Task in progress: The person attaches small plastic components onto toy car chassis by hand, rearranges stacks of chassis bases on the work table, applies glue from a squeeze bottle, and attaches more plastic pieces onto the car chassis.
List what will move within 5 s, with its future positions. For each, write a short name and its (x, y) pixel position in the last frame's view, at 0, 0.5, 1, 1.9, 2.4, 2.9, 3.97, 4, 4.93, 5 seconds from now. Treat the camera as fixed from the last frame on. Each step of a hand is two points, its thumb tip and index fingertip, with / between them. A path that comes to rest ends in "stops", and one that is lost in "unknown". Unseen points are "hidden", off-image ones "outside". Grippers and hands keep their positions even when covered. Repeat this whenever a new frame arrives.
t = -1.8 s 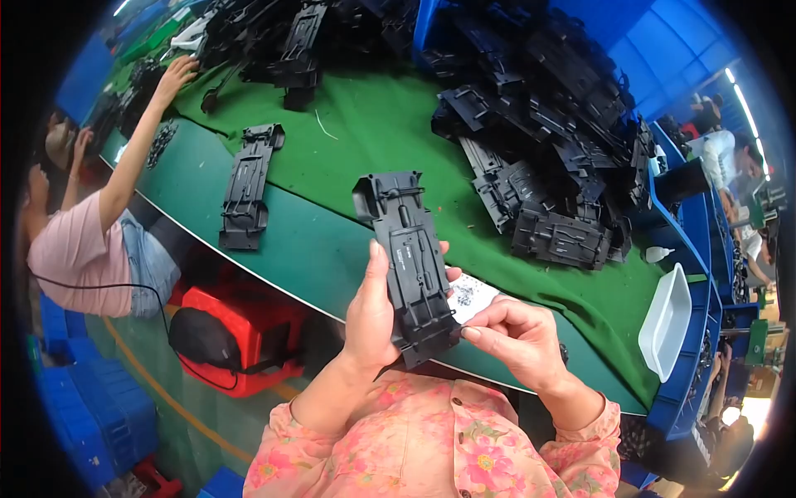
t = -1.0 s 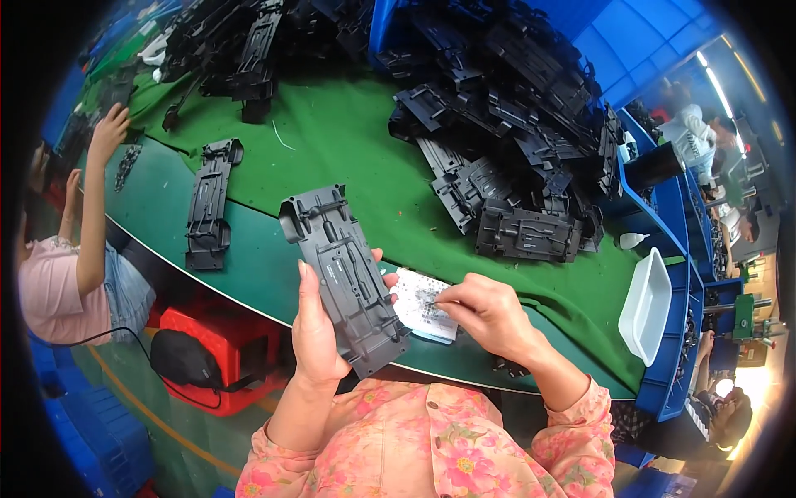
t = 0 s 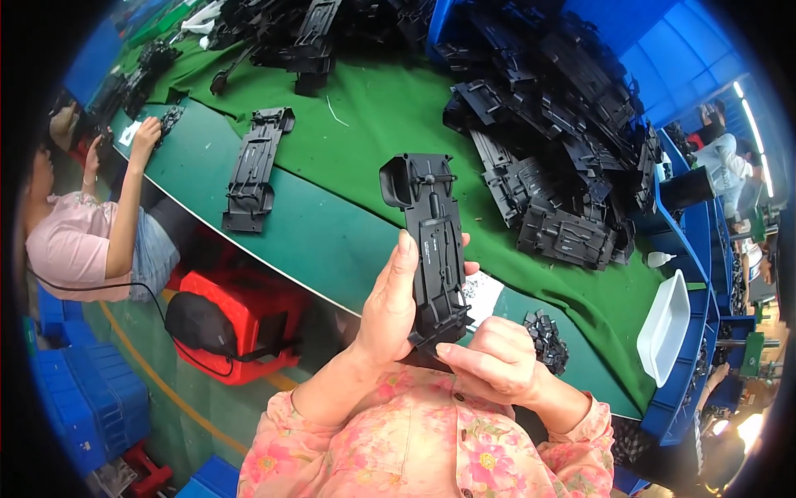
black toy car chassis: (432, 255) (440, 248) (447, 250) (441, 248) (440, 250) (404, 247) (415, 246) (415, 246) (413, 245) (404, 244)
small black plastic piece: (434, 351) (431, 354) (428, 356) (428, 354) (421, 358) (433, 335) (414, 352) (414, 352) (411, 351) (407, 349)
left hand: (395, 234)/(450, 228) (405, 243)/(455, 230) (417, 252)/(458, 231) (420, 273)/(454, 233) (420, 281)/(453, 234) (373, 230)/(429, 216) (387, 238)/(434, 221) (388, 238)/(434, 221) (395, 256)/(428, 222) (379, 260)/(416, 217)

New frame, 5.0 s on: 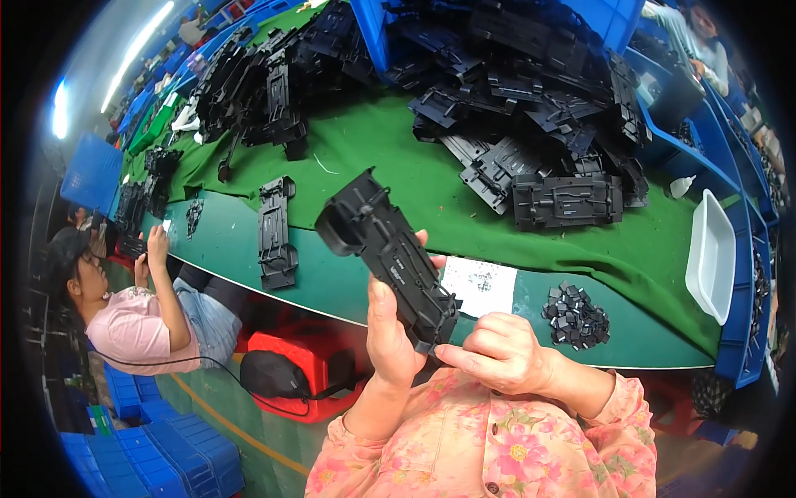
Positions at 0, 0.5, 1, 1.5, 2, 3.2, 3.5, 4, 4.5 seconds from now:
black toy car chassis: (393, 261) (386, 267) (409, 276) (393, 269) (328, 237) (249, 226) (207, 218) (234, 203) (234, 203)
black toy car chassis: (276, 233) (276, 233) (276, 233) (276, 233) (276, 233) (247, 243) (204, 247) (225, 205) (225, 205)
left hand: (371, 281)/(401, 235) (364, 327)/(368, 246) (393, 337)/(386, 250) (386, 333)/(384, 249) (322, 219)/(334, 216) (261, 214)/(264, 212) (223, 219)/(227, 213) (214, 207)/(214, 204) (316, 239)/(312, 226)
right hand: (467, 366)/(447, 349) (447, 340)/(443, 355) (442, 349)/(442, 359) (440, 347)/(438, 356) (486, 329)/(483, 343) (469, 335)/(466, 345) (461, 320)/(455, 331) (462, 305)/(452, 318) (667, 194)/(687, 197)

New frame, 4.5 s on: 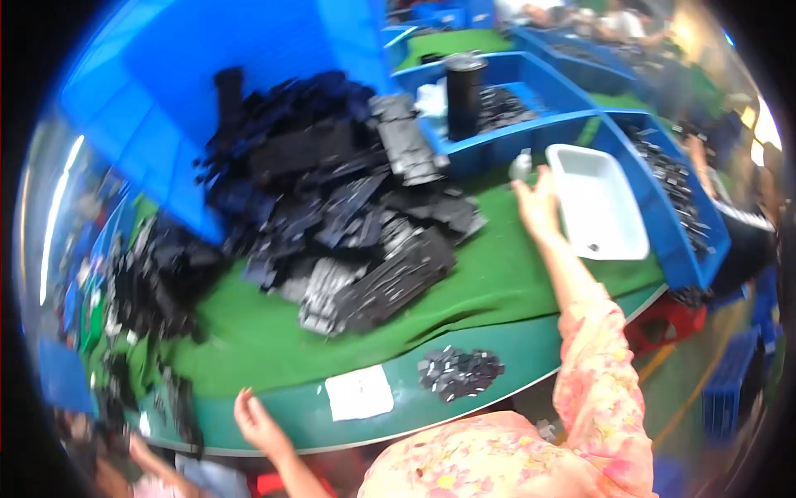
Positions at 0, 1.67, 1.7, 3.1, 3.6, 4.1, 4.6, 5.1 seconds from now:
black toy car chassis: (396, 281) (317, 375) (306, 385) (275, 414) (279, 415) (273, 408) (278, 405) (288, 401)
small white glue squeeze bottle: (521, 166) (484, 285) (472, 299) (389, 371) (388, 369) (537, 204) (537, 193) (530, 199)
left hand: (250, 400)/(243, 391) (314, 370)/(314, 339) (295, 386)/(297, 353) (256, 423)/(261, 392) (251, 427)/(258, 399) (247, 415)/(255, 385) (249, 411)/(258, 379) (255, 408)/(265, 376)
right hand: (520, 185)/(544, 170) (488, 298)/(481, 273) (477, 314)/(466, 287) (411, 376)/(397, 359) (406, 381)/(394, 362) (529, 212)/(535, 204) (532, 207)/(548, 194) (491, 405)/(495, 350)

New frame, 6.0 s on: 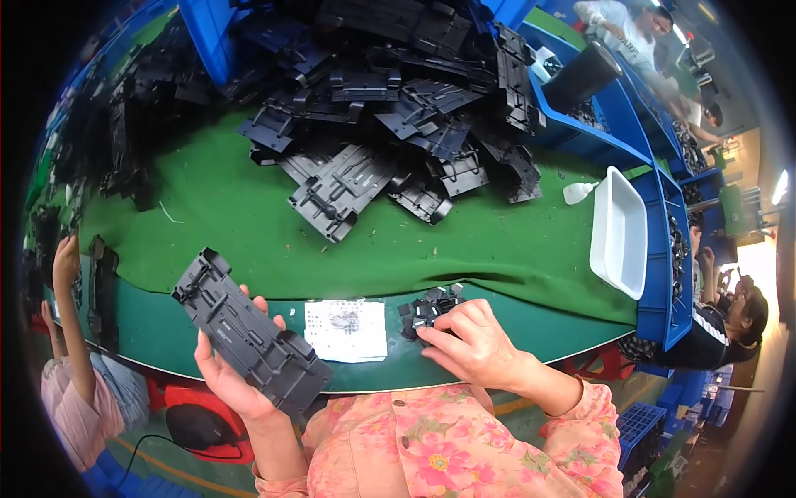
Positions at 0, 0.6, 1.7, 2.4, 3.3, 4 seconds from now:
black toy car chassis: (251, 334) (252, 334) (237, 341) (226, 338) (232, 330) (235, 331)
small black plastic piece: (419, 324) (425, 330) (365, 319) (351, 320) stops
right hand: (433, 355)/(428, 335) (447, 346)/(432, 332) (380, 321)/(371, 309) (381, 336)/(360, 322) (370, 320)/(360, 308) (366, 317)/(365, 312)

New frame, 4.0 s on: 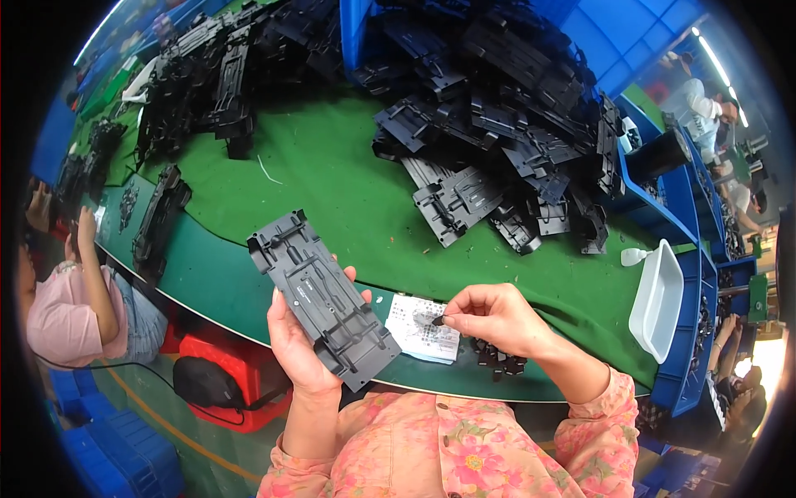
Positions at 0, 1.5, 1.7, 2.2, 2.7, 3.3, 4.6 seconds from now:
black toy car chassis: (322, 300) (340, 295) (341, 296) (328, 307) (340, 323) (321, 302) (334, 302)
small black plastic piece: (438, 320) (414, 348) (413, 349) (424, 358) (413, 365) (405, 353) (406, 355)
left hand: (278, 290)/(312, 255) (294, 303)/(342, 258) (298, 307)/(347, 261) (271, 348)/(338, 276) (295, 376)/(362, 305) (267, 326)/(311, 268) (285, 302)/(321, 262)
right hand: (450, 320)/(447, 316) (444, 364)/(430, 351) (443, 366)/(428, 353) (437, 361)/(431, 365) (421, 367)/(417, 380) (456, 369)/(449, 368) (507, 348)/(504, 334)

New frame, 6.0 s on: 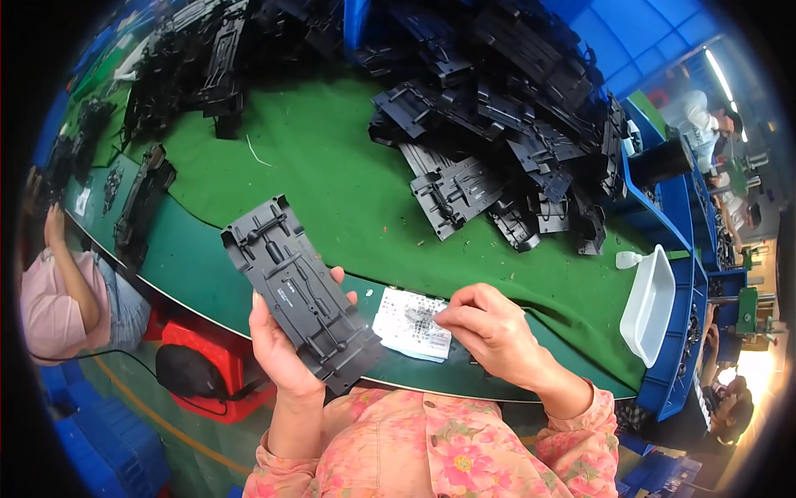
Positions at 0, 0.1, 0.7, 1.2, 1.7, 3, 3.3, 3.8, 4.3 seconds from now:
black toy car chassis: (301, 294) (300, 294) (300, 292) (315, 280) (341, 277) (356, 273) (326, 273) (343, 286) (347, 284)
small black plastic piece: (379, 342) (377, 340) (374, 335) (391, 330) (408, 328) (415, 333) (386, 314) (393, 319) (393, 314)
small black plastic piece: (434, 317) (426, 314) (427, 319) (435, 315) (409, 363) (385, 377) (371, 371) (382, 368) (379, 364)
left hand: (254, 295)/(290, 255) (253, 295)/(290, 255) (256, 291)/(292, 250) (268, 270)/(309, 238) (303, 263)/(354, 237) (334, 283)/(362, 238) (329, 322)/(340, 251) (359, 365)/(349, 267) (354, 370)/(340, 267)
right hand: (454, 329)/(445, 320) (445, 323)/(435, 313) (451, 333)/(434, 320) (445, 312)/(447, 315) (429, 364)/(424, 361) (419, 386)/(399, 374) (417, 366)/(412, 360) (390, 366)/(392, 379) (386, 366)/(386, 376)

